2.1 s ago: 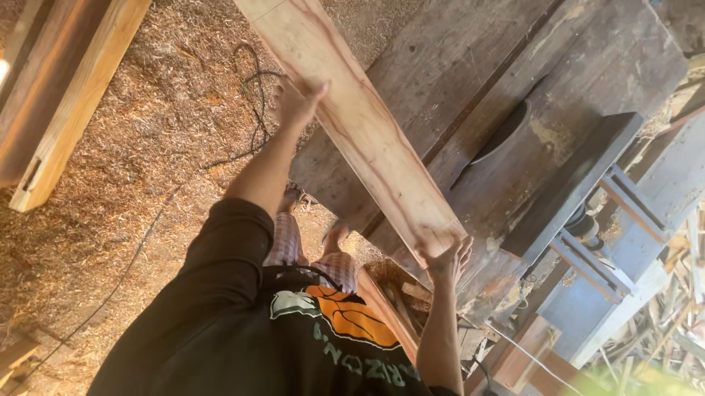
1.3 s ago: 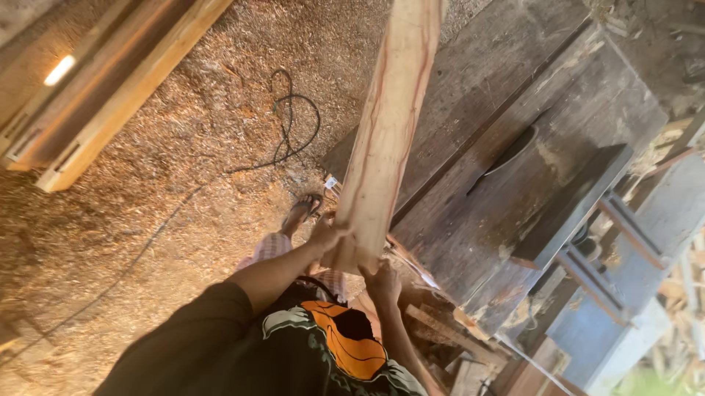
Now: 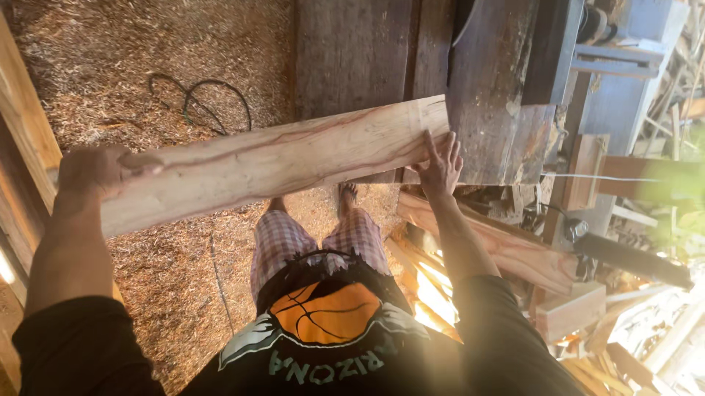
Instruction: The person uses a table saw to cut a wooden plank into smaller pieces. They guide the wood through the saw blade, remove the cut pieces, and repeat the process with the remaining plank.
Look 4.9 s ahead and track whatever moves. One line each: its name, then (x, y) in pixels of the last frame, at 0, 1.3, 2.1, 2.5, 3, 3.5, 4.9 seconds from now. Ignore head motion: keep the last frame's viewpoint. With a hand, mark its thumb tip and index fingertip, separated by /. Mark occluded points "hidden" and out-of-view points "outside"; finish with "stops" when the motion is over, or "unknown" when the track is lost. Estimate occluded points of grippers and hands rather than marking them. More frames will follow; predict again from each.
long pale wooden plank with reddish grain: (270, 163) (283, 72) (286, 63) (287, 61) (289, 58) (291, 54) (290, 66)
left hand: (160, 177)/(133, 169) (189, 43)/(186, 66) (186, 32)/(177, 60) (183, 24)/(174, 56) (187, 18)/(183, 48) (190, 18)/(186, 48) (191, 36)/(186, 67)
right hand: (408, 166)/(428, 127) (423, 120)/(453, 91) (423, 117)/(453, 88) (424, 116)/(454, 87) (429, 109)/(460, 80) (431, 106)/(462, 75) (430, 115)/(463, 86)

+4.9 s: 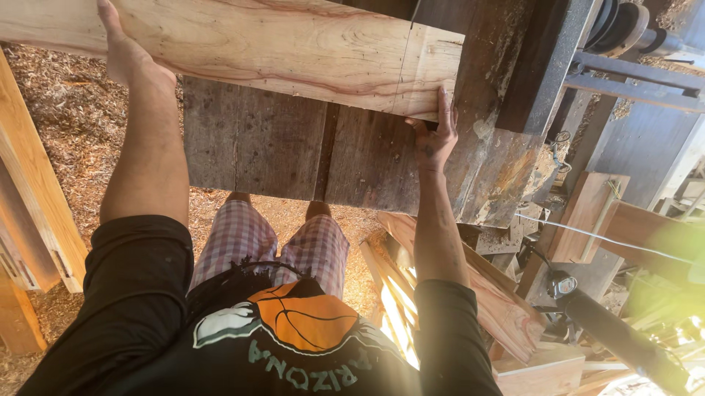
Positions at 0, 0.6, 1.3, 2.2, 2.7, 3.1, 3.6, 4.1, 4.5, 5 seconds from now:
long pale wooden plank with reddish grain: (226, 40) (226, 30) (225, 30) (230, 31) (230, 28) (229, 29) (232, 29) (232, 24) (229, 15) (228, 29)
left hand: outside/(121, 28) outside/(120, 14) outside/(128, 6) outside outside outside outside/(128, 6) outside/(129, 4) outside outside
right hand: (402, 117)/(445, 87) (405, 107)/(449, 74) (405, 108)/(448, 76) (407, 104)/(451, 71) (408, 104)/(451, 71) (409, 103)/(453, 70) (409, 102)/(454, 67) (410, 97)/(455, 62) (412, 90)/(455, 55) (409, 102)/(454, 67)

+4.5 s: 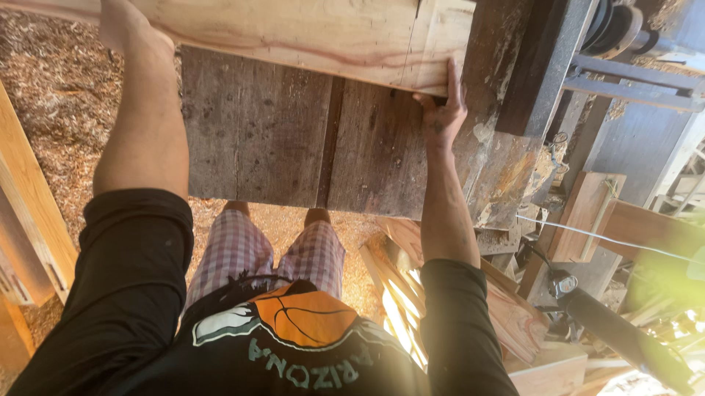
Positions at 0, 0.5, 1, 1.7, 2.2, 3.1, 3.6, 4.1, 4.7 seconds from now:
long pale wooden plank with reddish grain: (226, 23) (225, 37) (228, 31) (229, 35) (231, 35) (233, 29) (232, 21) stops
left hand: outside outside/(125, 9) outside/(126, 13) outside/(128, 10) outside/(120, 9) outside/(125, 10) outside outside outside
right hand: (409, 94)/(452, 59) (407, 106)/(451, 71) (410, 99)/(455, 63) (409, 106)/(452, 72) (409, 100)/(453, 65) (410, 93)/(457, 55) (412, 88)/(458, 51) (414, 79)/(461, 39) (415, 84)/(460, 46)

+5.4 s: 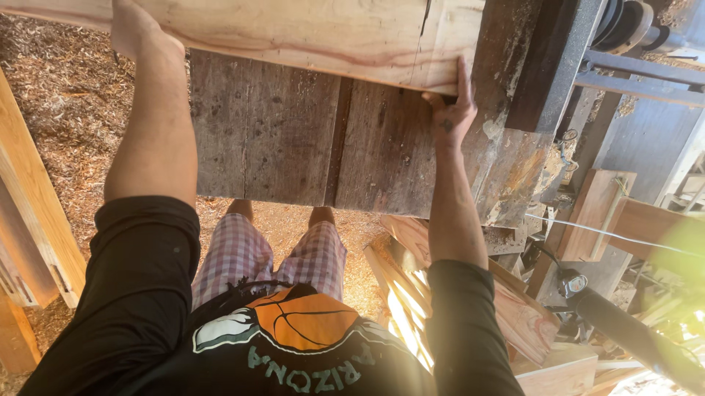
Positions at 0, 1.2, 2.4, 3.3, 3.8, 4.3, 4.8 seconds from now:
long pale wooden plank with reddish grain: (240, 25) (239, 13) (238, 7) outside (237, 10) (243, 4) (243, 7)
right hand: (418, 89)/(461, 54) (421, 82)/(467, 44) (427, 78)/(465, 41) (426, 69)/(469, 32) (425, 83)/(464, 46) (428, 73)/(469, 36) (431, 71)/(469, 34)

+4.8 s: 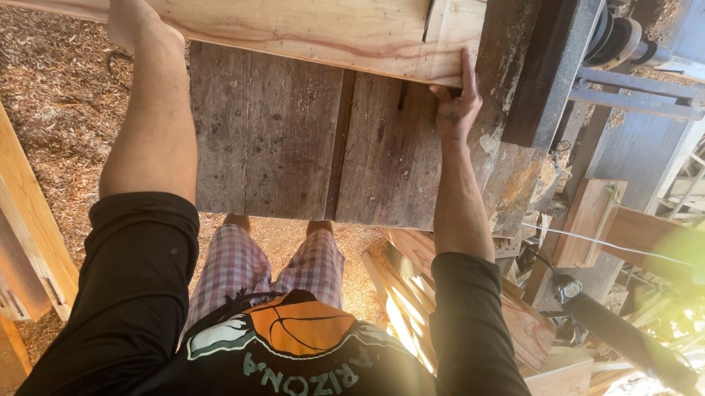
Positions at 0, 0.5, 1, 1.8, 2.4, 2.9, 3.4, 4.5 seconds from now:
long pale wooden plank with reddish grain: (240, 21) (241, 20) (233, 2) outside outside outside outside outside
right hand: (427, 82)/(464, 47) (426, 78)/(467, 41) (413, 90)/(443, 70) (290, 21)/outside (299, 19)/outside (302, 16)/outside (306, 21)/outside (310, 11)/outside

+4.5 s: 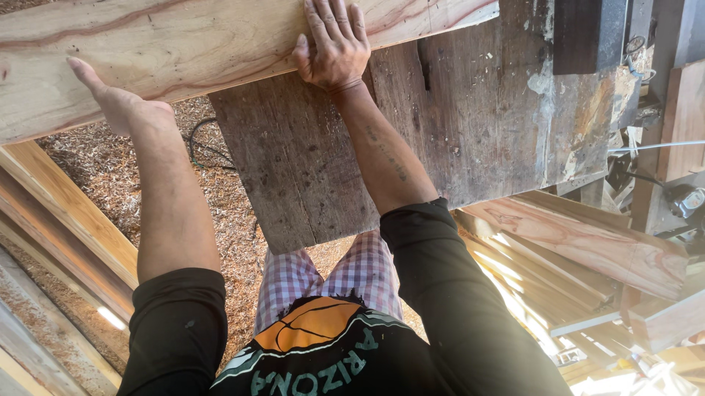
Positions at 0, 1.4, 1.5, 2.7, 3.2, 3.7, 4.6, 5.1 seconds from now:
long pale wooden plank with reddish grain: (215, 42) (196, 39) (190, 55) (269, 178) (260, 171) (257, 162) (315, 204) (339, 232)
small square wooden offcut: hidden hidden outside outside (458, 118) hidden hidden hidden
left hand: (54, 43)/(84, 71) (28, 17)/(58, 42) (50, 56)/(81, 69) (326, 144)/(297, 131) (319, 135)/(291, 124) (321, 117)/(294, 106) (180, 98)/(116, 87) (226, 166)/(194, 118)

